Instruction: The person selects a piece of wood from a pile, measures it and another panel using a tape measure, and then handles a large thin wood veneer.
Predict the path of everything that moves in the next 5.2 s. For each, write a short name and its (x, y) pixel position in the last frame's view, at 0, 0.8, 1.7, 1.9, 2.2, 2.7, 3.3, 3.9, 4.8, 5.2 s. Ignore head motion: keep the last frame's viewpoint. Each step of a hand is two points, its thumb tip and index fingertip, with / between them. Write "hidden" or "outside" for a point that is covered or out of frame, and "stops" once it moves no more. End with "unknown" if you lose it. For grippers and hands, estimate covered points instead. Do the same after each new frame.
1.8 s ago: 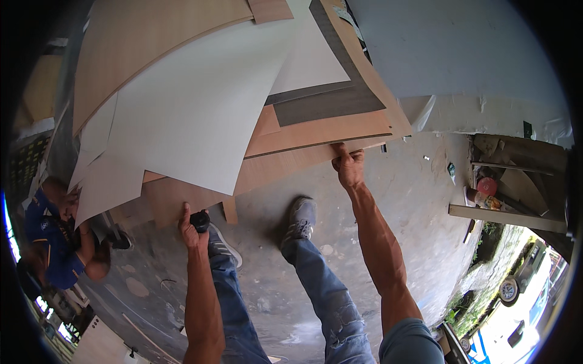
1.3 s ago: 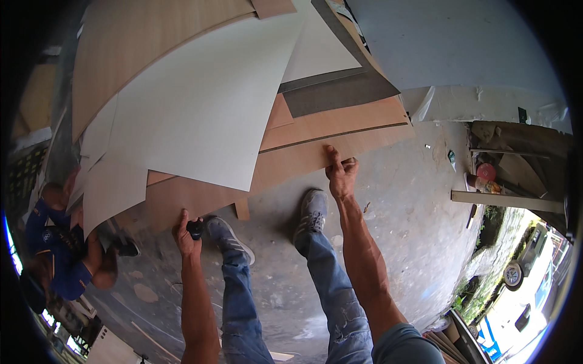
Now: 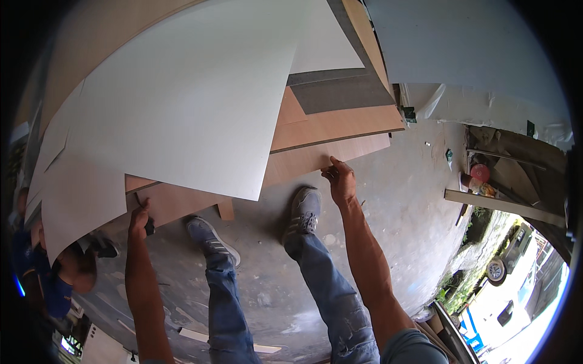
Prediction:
large thin wood veneer sheet: (282, 167) (272, 171) (256, 187) (246, 187) (237, 182) (237, 181) (238, 200) (271, 186) (266, 144) (255, 123)
black tape measure with strap: (148, 225) (142, 238) (137, 246) (140, 246) (142, 243) (140, 248) (134, 250) (224, 225) (209, 236) (201, 247)
left hand: (154, 197)/(159, 205) (143, 206)/(147, 214) (134, 212)/(140, 220) (136, 210)/(142, 218) (138, 211)/(144, 218) (138, 216)/(144, 223) (130, 223)/(132, 230) (211, 201)/(217, 200) (194, 215)/(198, 210) (185, 229)/(182, 221)
right hand: (342, 159)/(336, 162) (380, 139)/(382, 145) (207, 202)/(212, 193) (211, 199)/(213, 196) (213, 202)/(215, 202) (209, 210)/(214, 207) (196, 211)/(196, 212) (362, 158)/(368, 154) (377, 109)/(374, 119) (392, 103)/(388, 120)

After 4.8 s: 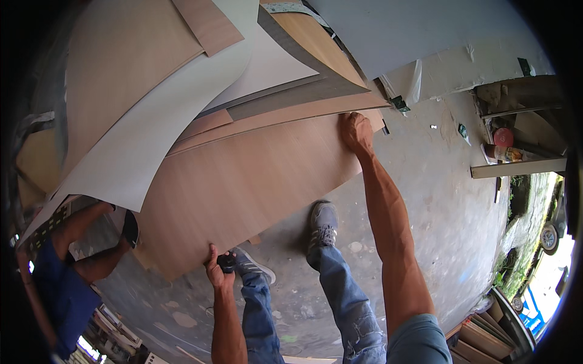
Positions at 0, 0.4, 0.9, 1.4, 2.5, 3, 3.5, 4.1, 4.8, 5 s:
large thin wood veneer sheet: (251, 177) (227, 167) (222, 188) (231, 214) (214, 200) (214, 198) (211, 202) (221, 202) (252, 255) (271, 283)
black tape measure with strap: (226, 262) (217, 272) (204, 283) (227, 280) (220, 282) (218, 284) (227, 285) (233, 292) (277, 331) (296, 350)
left hand: (210, 247)/(214, 243) (201, 259)/(199, 253) (187, 272)/(184, 264) (209, 270)/(206, 265) (201, 272)/(199, 268) (199, 274)/(197, 268) (207, 274)/(208, 270) (213, 283)/(212, 279) (261, 326)/(259, 322) (284, 347)/(280, 341)
right hand: (344, 111)/(350, 121) (345, 103)/(354, 119) (338, 115)/(348, 125) (366, 117)/(371, 112) (363, 96)/(374, 106) (365, 92)/(375, 100) (379, 88)/(385, 95) (385, 105)/(391, 112) (438, 182)/(439, 181) (455, 224)/(454, 219)

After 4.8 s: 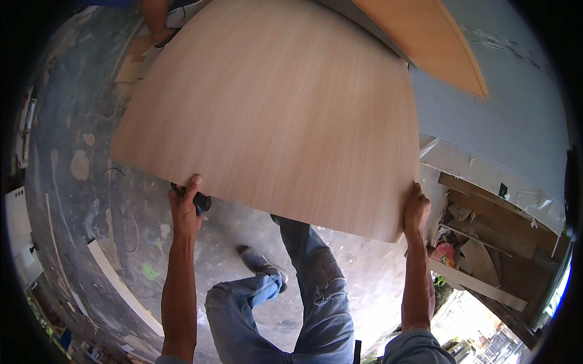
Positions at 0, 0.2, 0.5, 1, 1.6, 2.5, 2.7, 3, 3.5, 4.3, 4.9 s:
large thin wood veneer sheet: (282, 105) (275, 133) (269, 203) (290, 316) outside outside outside outside outside outside outside
black tape measure with strap: (201, 202) (194, 247) (188, 326) outside outside outside outside outside outside outside outside
left hand: (198, 178)/(195, 177) (190, 228)/(186, 222) (182, 313)/(179, 303) outside outside outside outside unknown
right hand: (418, 184)/(412, 195) (415, 222)/(408, 228) (403, 298)/(392, 302) outside outside outside outside outside outside outside (392, 358)/(393, 354)

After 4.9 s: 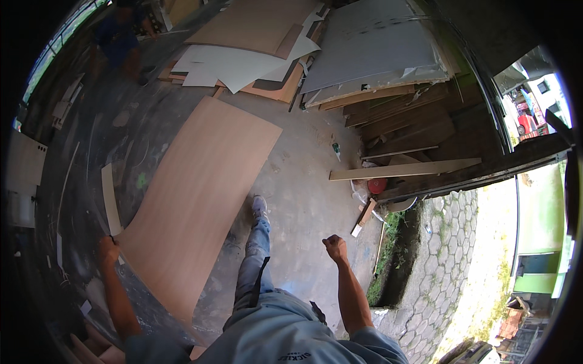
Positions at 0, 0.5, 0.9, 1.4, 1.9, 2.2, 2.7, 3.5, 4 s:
large thin wood veneer sheet: (196, 205) (199, 165) (205, 164) (208, 175) (210, 157) (209, 149) (181, 132) outside outside
black tape measure with strap: (115, 244) (173, 284) hidden hidden hidden hidden (145, 269) (137, 67) (184, 21)
left hand: (115, 243)/(110, 244) (178, 274)/(176, 278) (209, 254)/(207, 267) (230, 249)/(236, 262) (246, 272)/(246, 278) (235, 254)/(230, 258) (145, 253)/(146, 265) (141, 58)/(139, 68) (187, 16)/(187, 22)
right hand: (322, 241)/(326, 242) (298, 184)/(302, 185) (283, 147)/(286, 145) (266, 135)/(268, 125) (256, 129)/(263, 120) (243, 119)/(247, 121) (216, 93)/(221, 94) outside outside

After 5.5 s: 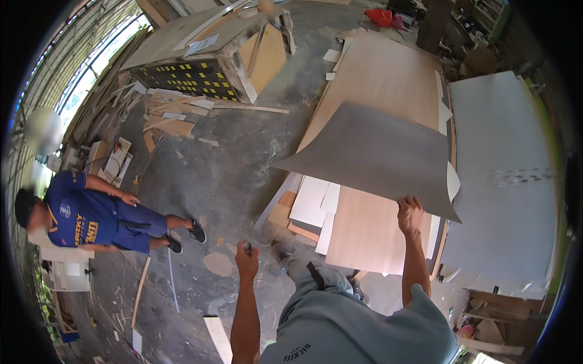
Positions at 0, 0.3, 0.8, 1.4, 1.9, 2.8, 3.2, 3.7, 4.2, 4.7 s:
large thin wood veneer sheet: (378, 173) (350, 144) (352, 139) (391, 181) (393, 205) (377, 139) (322, 107) (313, 83) (328, 46) (338, 13)
black tape measure with strap: (248, 248) (260, 203) (282, 134) (285, 142) (280, 120) (268, 66) (303, 39) (323, 24) (343, 18) outside
left hand: (255, 255)/(248, 249) (275, 188)/(270, 163) (288, 150)/(285, 148) (289, 145)/(282, 141) (294, 171)/(292, 162) (284, 77)/(280, 74) (304, 49)/(304, 52) (323, 32)/(320, 34) (347, 16)/(348, 17) outside
right hand: (402, 202)/(401, 202) (366, 188)/(364, 188) (305, 162)/(308, 154) (312, 267)/(312, 269) (358, 263)/(358, 273) (421, 228)/(415, 228) (420, 213)/(417, 219) (423, 168)/(420, 176) (423, 48)/(423, 56) outside

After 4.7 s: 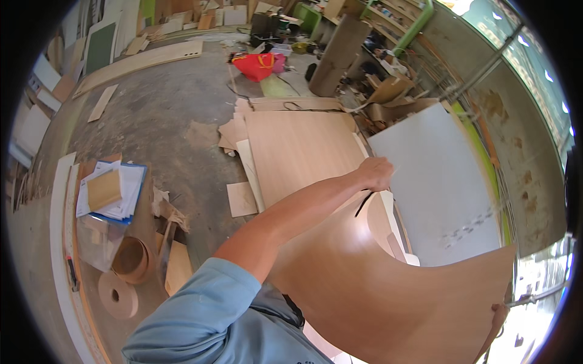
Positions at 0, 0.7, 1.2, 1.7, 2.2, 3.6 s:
large thin wood veneer sheet: (355, 278) (275, 87) (193, 43) (126, 49) (73, 68) hidden
black tape measure with strap: (372, 189) (259, 30) (163, 24) (97, 40) hidden hidden
left hand: (383, 179)/(380, 177) (267, 19)/(263, 22) (164, 14)/(163, 17) (96, 32)/(95, 35) unknown
right hand: (506, 291)/(503, 293) (408, 48)/(409, 52) unknown

